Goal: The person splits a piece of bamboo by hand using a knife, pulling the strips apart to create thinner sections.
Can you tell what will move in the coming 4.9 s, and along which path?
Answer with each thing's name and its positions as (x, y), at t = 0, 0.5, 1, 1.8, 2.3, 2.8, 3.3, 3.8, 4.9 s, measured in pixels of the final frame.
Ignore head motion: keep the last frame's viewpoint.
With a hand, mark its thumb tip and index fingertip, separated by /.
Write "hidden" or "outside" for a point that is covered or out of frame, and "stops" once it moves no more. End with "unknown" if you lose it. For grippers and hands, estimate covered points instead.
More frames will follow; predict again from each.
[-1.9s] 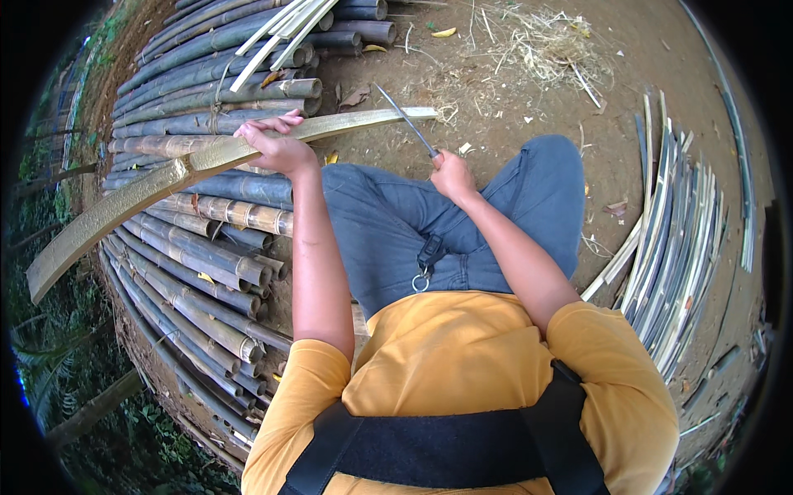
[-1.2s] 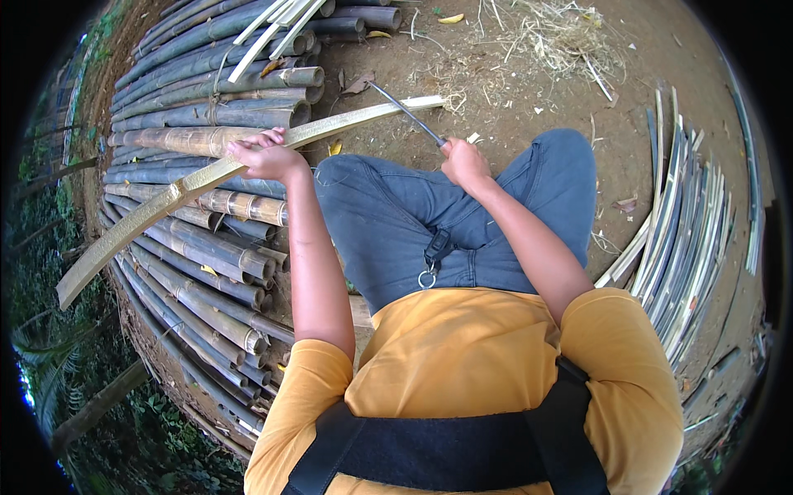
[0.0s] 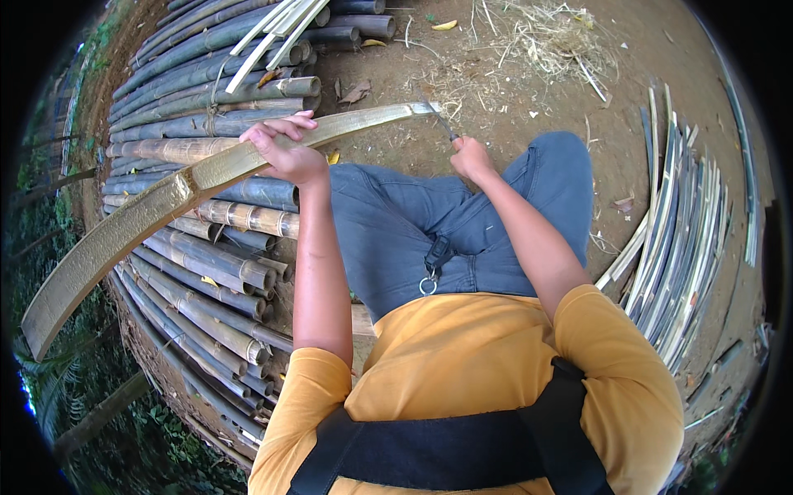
long split bamboo strip: (248, 155) (244, 163) (234, 158) (203, 161) (200, 166) (201, 175) (205, 186) (204, 175) (196, 143)
knife with reddish wooden handle: (450, 132) (448, 133) (460, 138) (443, 141) (447, 136) (441, 139) (438, 140) (449, 132) (471, 114)
left hand: (252, 132)/(270, 128) (242, 142)/(264, 139) (233, 136)/(258, 137) (198, 147)/(222, 137) (192, 152)/(220, 149) (198, 158)/(222, 156) (201, 171)/(220, 165) (221, 156)/(211, 160) (227, 123)/(219, 125)
right hand: (455, 145)/(459, 149) (454, 146)/(456, 147) (464, 149)/(468, 153) (450, 155)/(450, 159) (454, 149)/(456, 153) (449, 149)/(452, 151) (448, 153)/(451, 154) (453, 141)/(458, 148) (473, 139)/(474, 139)

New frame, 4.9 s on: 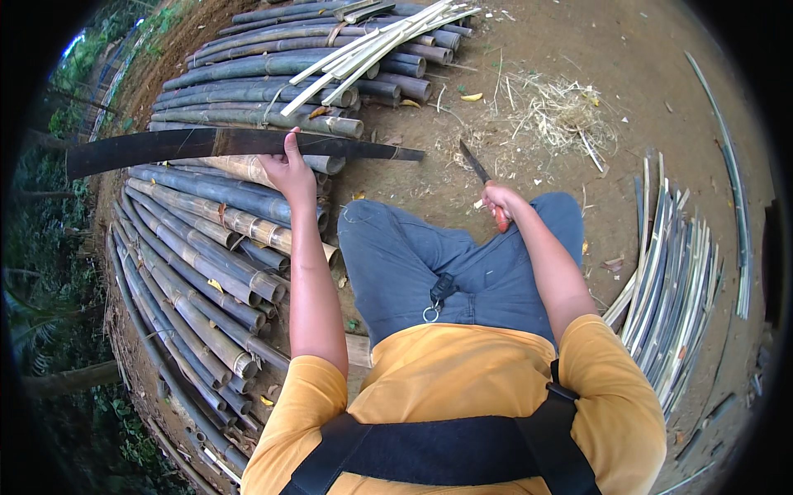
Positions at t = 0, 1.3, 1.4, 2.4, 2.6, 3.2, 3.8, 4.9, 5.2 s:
long split bamboo strip: (258, 141) (331, 116) (326, 118) (341, 121) (337, 120) (337, 121) (308, 146) (299, 161) (301, 156)
knife with reddish wooden handle: (483, 176) (522, 179) (520, 179) (519, 179) (519, 177) (521, 180) (511, 182) (481, 179) (491, 174)
left hand: (290, 133)/(280, 134) (355, 110)/(342, 105) (353, 113)/(341, 107) (348, 112)/(335, 113) (355, 112)/(341, 116) (366, 115)/(350, 112) (332, 135)/(320, 139) (322, 149)/(312, 155) (325, 143)/(314, 146)
right hand: (482, 198)/(483, 199) (509, 200)/(514, 201) (508, 200)/(513, 202) (501, 195)/(507, 197) (503, 193)/(504, 196) (506, 198)/(509, 202) (504, 205)/(507, 208) (479, 196)/(481, 197) (484, 193)/(485, 197)

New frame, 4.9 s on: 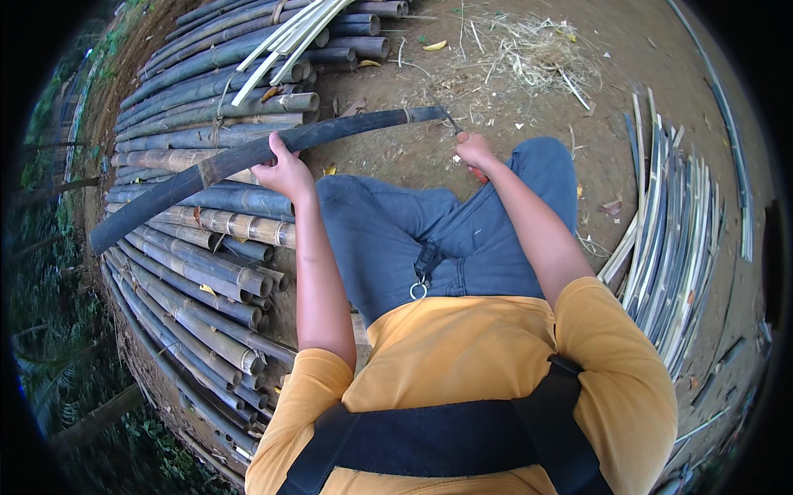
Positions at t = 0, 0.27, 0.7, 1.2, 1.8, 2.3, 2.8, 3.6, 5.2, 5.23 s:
long split bamboo strip: (253, 152) (251, 147) (248, 114) (227, 137) (203, 170) (204, 171) (238, 146) (233, 172) (254, 122) (259, 120)
knife with reddish wooden handle: (457, 130) (467, 123) (476, 120) (452, 129) (438, 147) (460, 127) (442, 140) (447, 143) (458, 132) (458, 133)
left hand: (273, 134)/(265, 142) (273, 127)/(264, 133) (277, 100)/(260, 98) (249, 121)/(234, 123) (215, 151)/(207, 158) (217, 154)/(209, 159) (264, 132)/(253, 134) (251, 157)/(242, 159) (284, 103)/(277, 110) (284, 105)/(277, 111)
right hand: (458, 148)/(461, 149) (462, 145)/(464, 148) (465, 142)/(467, 144) (453, 155)/(456, 155) (444, 167)/(448, 168) (459, 143)/(458, 149) (448, 152)/(450, 157) (451, 149)/(457, 151) (459, 159)/(463, 160) (458, 159)/(462, 160)

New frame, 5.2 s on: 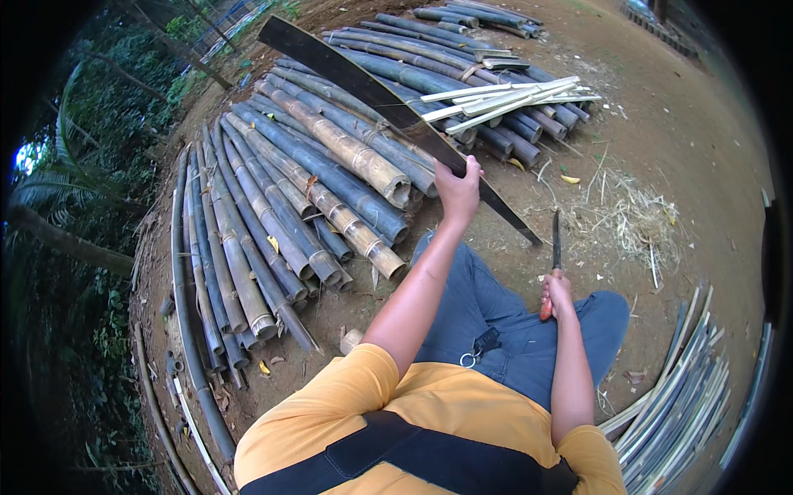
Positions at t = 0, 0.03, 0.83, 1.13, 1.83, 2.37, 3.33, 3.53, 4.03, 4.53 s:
long split bamboo strip: (442, 150) (446, 151) (426, 164) (420, 166) (407, 166) (414, 169) (404, 173) (401, 173) (397, 179) (405, 192)
knife with reddish wooden handle: (556, 257) (556, 258) (532, 258) (537, 260) (529, 251) (534, 241) (514, 241) (530, 250) (528, 250) (518, 248)
left hand: (472, 154)/(462, 155) (471, 155)/(462, 156) (454, 163)/(445, 157) (444, 160)/(434, 157) (434, 160)/(417, 158) (443, 165)/(419, 156) (433, 168)/(414, 166) (427, 168)/(412, 164) (423, 179)/(419, 178) (429, 187)/(428, 187)
right hand: (546, 278)/(548, 281) (544, 278)/(547, 281) (530, 274)/(531, 275) (536, 271)/(536, 274) (533, 267)/(533, 272) (530, 265)/(533, 266) (518, 266)/(520, 266) (528, 266)/(529, 267) (530, 267)/(531, 270) (522, 270)/(522, 270)

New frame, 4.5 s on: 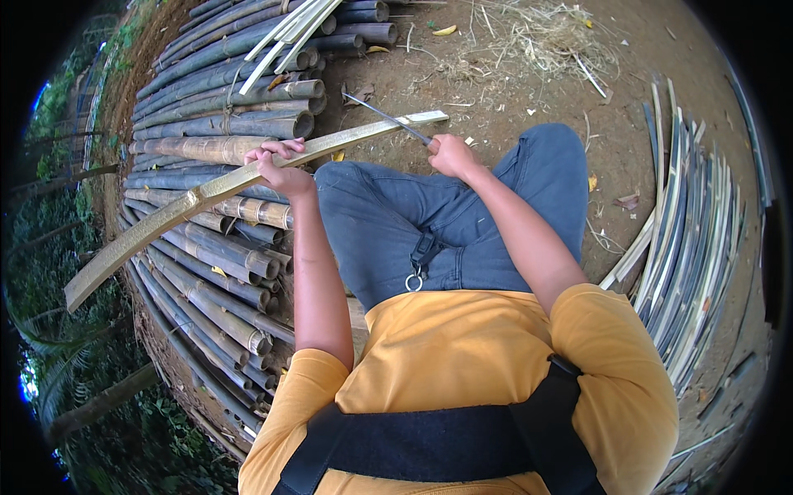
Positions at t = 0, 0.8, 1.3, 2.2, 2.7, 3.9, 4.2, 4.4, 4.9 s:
knife with reddish wooden handle: (415, 132) (424, 133) (434, 133) (428, 135) (428, 134) (415, 134) (447, 129) (428, 131) (429, 131)
right hand: (433, 151)/(435, 150) (437, 147)/(441, 149) (441, 151)/(446, 153) (437, 152)/(440, 155) (440, 152)/(445, 154) (433, 150)/(439, 150) (454, 147)/(456, 144) (445, 149)/(447, 147) (445, 146)/(449, 146)

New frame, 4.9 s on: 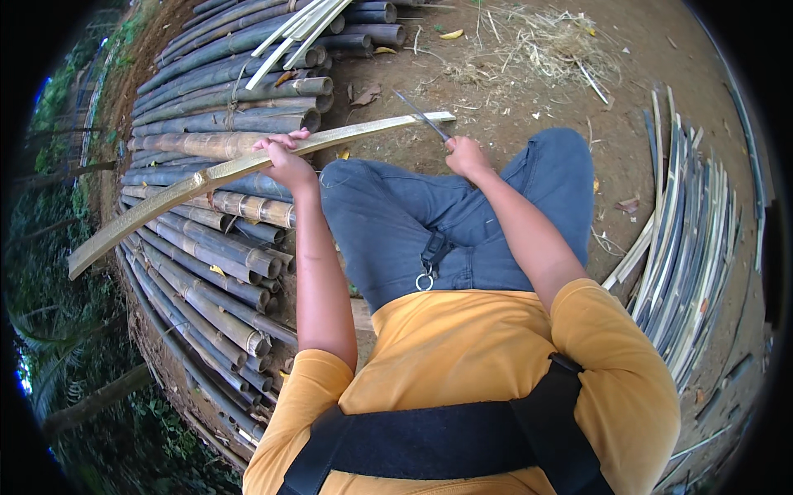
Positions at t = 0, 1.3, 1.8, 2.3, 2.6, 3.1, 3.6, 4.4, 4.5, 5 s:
long split bamboo strip: (254, 161) (247, 167) (248, 173) (229, 174) (231, 190) (232, 186) (233, 150) (232, 165) (234, 169) (319, 100)
knife with reddish wooden handle: (439, 131) (438, 131) (458, 130) (448, 131) (447, 132) (455, 114) (498, 92) (461, 168) stops
left hand: (270, 138)/(276, 142) (262, 145)/(268, 150) (263, 149)/(269, 151) (237, 157)/(243, 157) (237, 173)/(242, 172) (237, 164)/(242, 166) (251, 132)/(246, 131) (241, 145)/(244, 144) (245, 147)/(247, 144) (320, 98)/(314, 84)
right hand: (454, 147)/(457, 147) (450, 146)/(454, 147) (464, 141)/(471, 146) (459, 145)/(462, 145) (458, 147)/(464, 149) (466, 130)/(469, 132) (492, 109)/(491, 112) (455, 135)/(466, 144) (468, 107)/(466, 126) (606, 97)/(598, 89)

